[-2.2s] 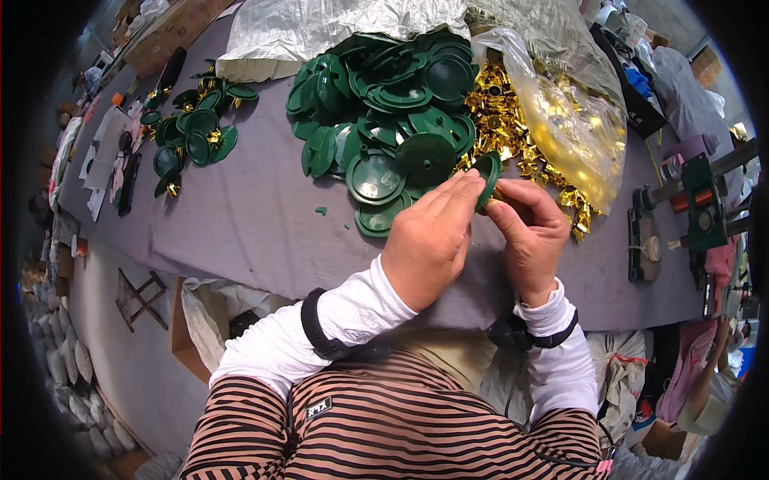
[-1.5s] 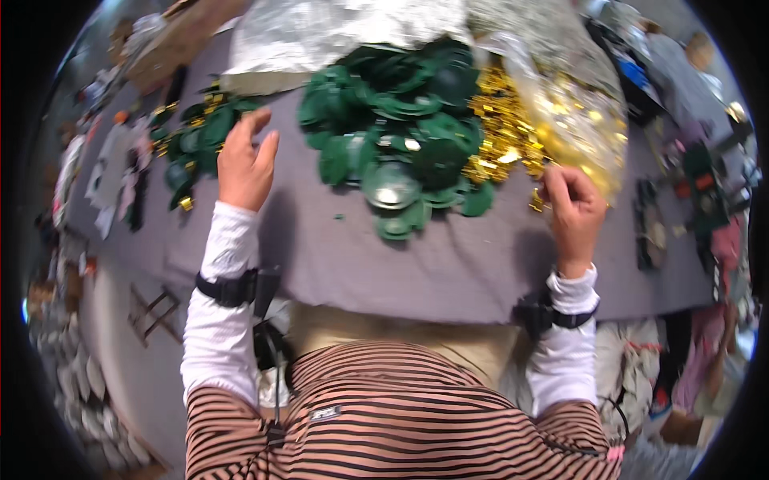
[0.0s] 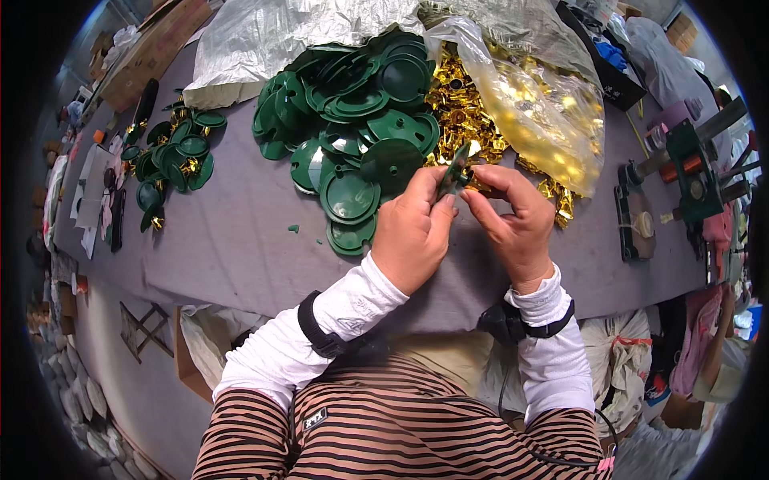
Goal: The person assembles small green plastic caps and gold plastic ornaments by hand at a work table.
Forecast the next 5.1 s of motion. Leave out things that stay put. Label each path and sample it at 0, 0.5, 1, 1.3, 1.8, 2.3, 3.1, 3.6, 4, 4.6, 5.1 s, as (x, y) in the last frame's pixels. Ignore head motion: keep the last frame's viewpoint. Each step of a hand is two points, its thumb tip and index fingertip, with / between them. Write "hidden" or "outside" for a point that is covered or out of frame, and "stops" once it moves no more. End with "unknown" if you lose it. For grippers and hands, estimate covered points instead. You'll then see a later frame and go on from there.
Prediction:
green plastic cap: (454, 172) (464, 175) (280, 148) (259, 134) (230, 114) (230, 114) (230, 114) (230, 114) hidden hidden hidden
gold plastic ornament: (469, 176) (472, 185) (305, 152) (278, 139) (239, 120) (239, 120) (239, 120) (239, 120) hidden hidden hidden
green plastic cap: hidden hidden hidden hidden (340, 200) (336, 173) (449, 193) (166, 114) hidden hidden hidden
gold plastic ornament: hidden hidden hidden hidden (503, 173) (468, 186) (467, 200) hidden hidden hidden hidden
green plastic cap: hidden hidden hidden hidden hidden hidden (321, 173) (321, 173) (321, 173) (336, 176) (426, 172)
gold plastic ornament: hidden hidden hidden hidden hidden hidden hidden hidden hidden (482, 175) (453, 192)
left hand: (444, 197)/(446, 174) (443, 205)/(456, 174) (272, 162)/(272, 145) (242, 169)/(234, 143) (367, 220)/(352, 191) (333, 179)/(325, 170) (431, 223)/(442, 197) (181, 109)/(170, 102) (193, 108)/(193, 100) (342, 188)/(321, 158) (417, 191)/(405, 174)
right hand: (471, 193)/(480, 171) (470, 196)/(478, 176) (504, 182)/(523, 166) (502, 191)/(510, 180) (519, 165)/(503, 151) (465, 198)/(466, 173) (459, 204)/(453, 188) (461, 201)/(459, 180) (494, 179)/(492, 154) (486, 181)/(487, 160) (453, 208)/(459, 184)

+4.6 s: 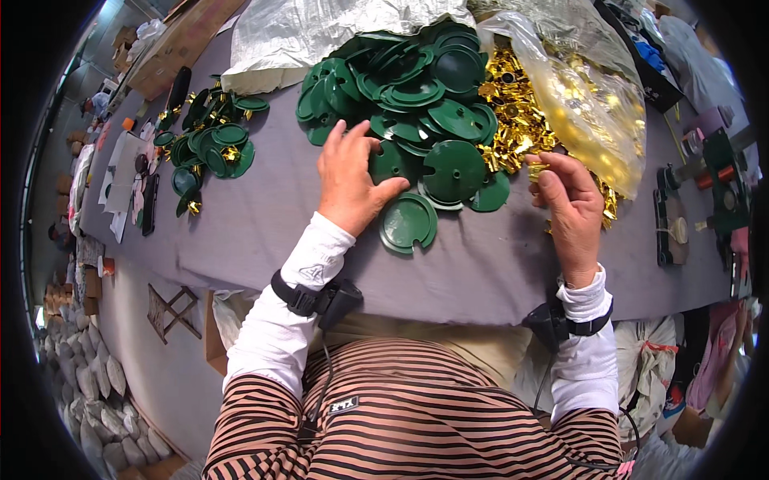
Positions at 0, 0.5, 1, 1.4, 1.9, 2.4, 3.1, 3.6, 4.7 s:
green plastic cap: (392, 164) (490, 166) (516, 167) (509, 166) (368, 137) hidden hidden hidden hidden
gold plastic ornament: (537, 172) (512, 188) (527, 179) (524, 178) (396, 142) hidden hidden hidden hidden
green plastic cap: (407, 223) (407, 223) (407, 223) (407, 223) (407, 223) (407, 223) (389, 192) (469, 188) hidden
gold plastic ornament: hidden hidden hidden hidden hidden (549, 184) (483, 204) (485, 206) hidden
green plastic cap: hidden (366, 161) (366, 161) (366, 161) (366, 161) (366, 161) (366, 161) (366, 161) (391, 162)
left hand: (395, 177)/(374, 145) (477, 184)/(464, 167) (508, 188)/(504, 172) (502, 194)/(496, 177) (364, 145)/(358, 126) (381, 219)/(373, 185) (394, 215)/(390, 191) (459, 225)/(467, 197) (393, 181)/(368, 135)
right hand: (541, 178)/(542, 157) (511, 203)/(519, 179) (528, 195)/(538, 174) (526, 194)/(534, 171) (573, 186)/(576, 170) (547, 193)/(554, 185) (484, 219)/(489, 195) (485, 218)/(487, 199) (513, 186)/(517, 151)

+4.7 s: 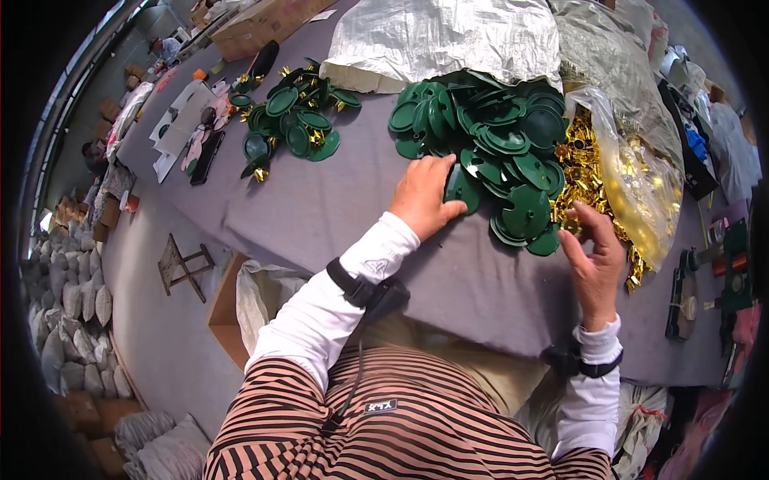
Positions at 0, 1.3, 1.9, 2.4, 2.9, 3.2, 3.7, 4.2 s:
green plastic cap: (460, 190) (528, 218) (529, 231) hidden hidden hidden hidden hidden
gold plastic ornament: (572, 216) (538, 236) (535, 236) hidden hidden hidden hidden hidden
clear plastic bag: (634, 180) (634, 180) (634, 180) (629, 150) (630, 142) (638, 143) stops
handful of gold ornaments: hidden hidden hidden hidden hidden hidden (597, 196) (611, 225)
left hand: (460, 207)/(449, 160) (517, 224)/(512, 215) (518, 244)/(521, 230) (351, 54)/(348, 34) (584, 133)/(611, 132) (589, 145)/(600, 129) (467, 230)/(478, 210) (460, 250)/(467, 225)
right hand: (564, 235)/(574, 207) (533, 249)/(547, 230) (535, 243)/(535, 228) (653, 209)/(660, 184) (686, 213)/(688, 208) (602, 209)/(628, 183) (580, 208)/(587, 186) (624, 202)/(616, 188)

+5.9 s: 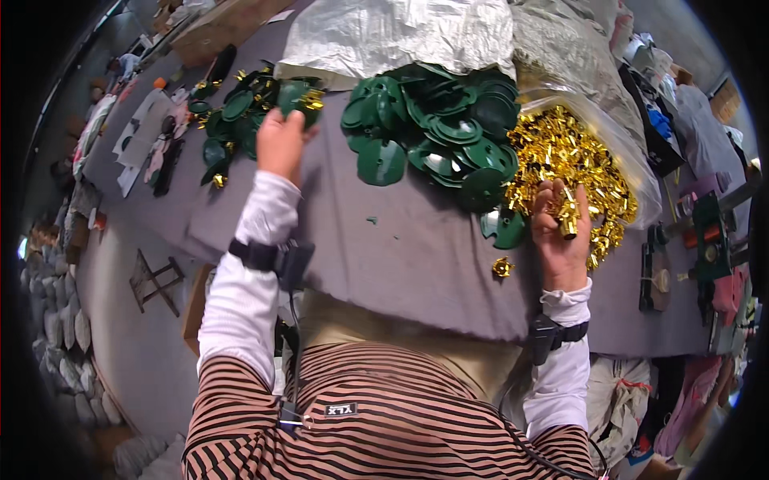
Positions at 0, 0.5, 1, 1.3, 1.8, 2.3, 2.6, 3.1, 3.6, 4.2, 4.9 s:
green plastic cap: (297, 102) (318, 122) (318, 122) (318, 122) (318, 122) (324, 118) hidden hidden hidden hidden hidden
handful of gold ornaments: (565, 210) (552, 222) (545, 221) (550, 226) (519, 223) (539, 217) (541, 224) (544, 218) (541, 219) (537, 212) (530, 215)
green plastic cap: (381, 162) (375, 157) (508, 189) (510, 195) (472, 201) hidden hidden hidden hidden hidden hidden
green plastic cap: hidden hidden hidden hidden hidden hidden hidden hidden (413, 141) (512, 179) (514, 192)
left hand: (316, 117)/(321, 109) (381, 173)/(366, 146) (504, 206)/(504, 191) (502, 216)/(502, 201) (465, 215)/(462, 194) (325, 120)/(321, 103) (309, 107)/(306, 98) (285, 104)/(287, 96) (409, 150)/(404, 140) (508, 195)/(505, 183) (498, 210)/(503, 193)
right hand: (578, 187)/(556, 182) (561, 195)/(562, 184) (520, 213)/(525, 204) (525, 216)/(531, 209) (508, 214)/(511, 207) (536, 194)/(536, 189) (540, 198)/(541, 194) (562, 195)/(550, 182) (557, 193)/(543, 180) (521, 207)/(534, 185) (518, 212)/(527, 190)

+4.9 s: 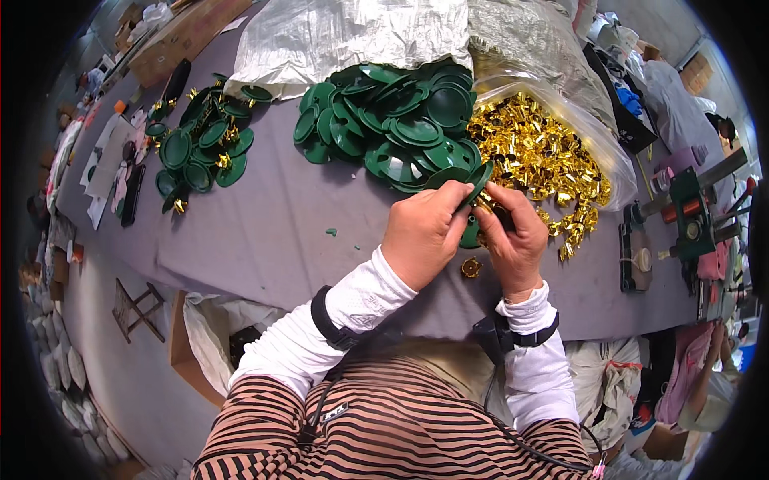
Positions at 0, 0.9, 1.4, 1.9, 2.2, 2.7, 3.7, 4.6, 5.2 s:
handful of gold ornaments: (495, 210) (534, 210) (516, 211) (504, 208) (508, 207) (481, 228) (487, 201) (499, 216) (488, 232)
green plastic cap: hidden (336, 132) (429, 156) (480, 177) (483, 184) (460, 188) hidden hidden hidden
green plastic cap: hidden hidden hidden (341, 146) (341, 146) (341, 146) (353, 157) (452, 158) (474, 186)
left hand: (461, 208)/(464, 190) (342, 138)/(327, 127) (435, 151)/(424, 146) (483, 177)/(477, 172) (482, 191)/(484, 180) (448, 200)/(453, 183) (351, 167)/(333, 153) (426, 156)/(414, 155) (454, 207)/(449, 196)
right hand: (482, 207)/(489, 183) (544, 188)/(534, 171) (518, 192)/(515, 176) (493, 208)/(496, 191) (496, 207)/(502, 189) (475, 208)/(468, 194) (490, 201)/(495, 178) (473, 213)/(487, 191) (479, 205)/(477, 189)

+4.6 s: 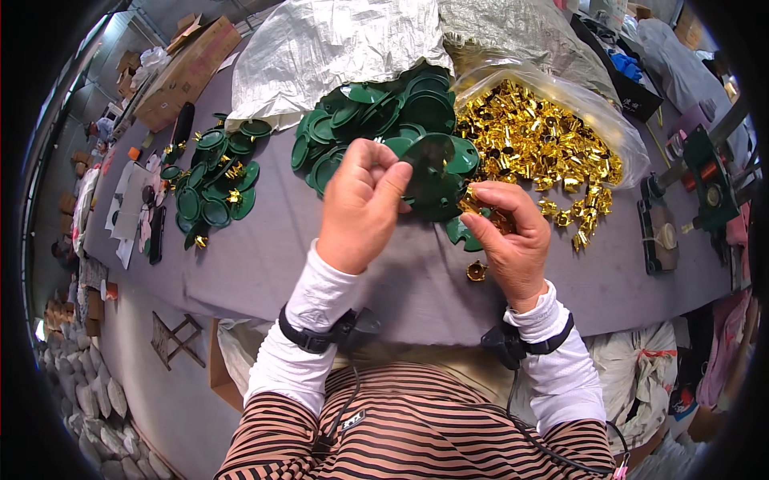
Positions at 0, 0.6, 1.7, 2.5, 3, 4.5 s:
handful of gold ornaments: (493, 216) (486, 233) (504, 184) (501, 194) (487, 220) (478, 194)
green plastic cap: (429, 166) (455, 190) hidden hidden hidden hidden
green plastic cap: hidden (353, 210) (424, 183) (470, 176) (467, 190) hidden
green plastic cap: hidden (333, 178) (333, 178) (333, 178) (333, 178) (455, 198)
left hand: (407, 168)/(396, 168) (444, 213)/(436, 203) (416, 184)/(417, 173) (475, 200)/(469, 187) (458, 217)/(467, 188) (456, 213)/(457, 198)
right hand: (465, 217)/(475, 192) (472, 207)/(470, 191) (508, 182)/(505, 155) (489, 198)/(500, 172) (483, 203)/(489, 184) (470, 211)/(481, 189)

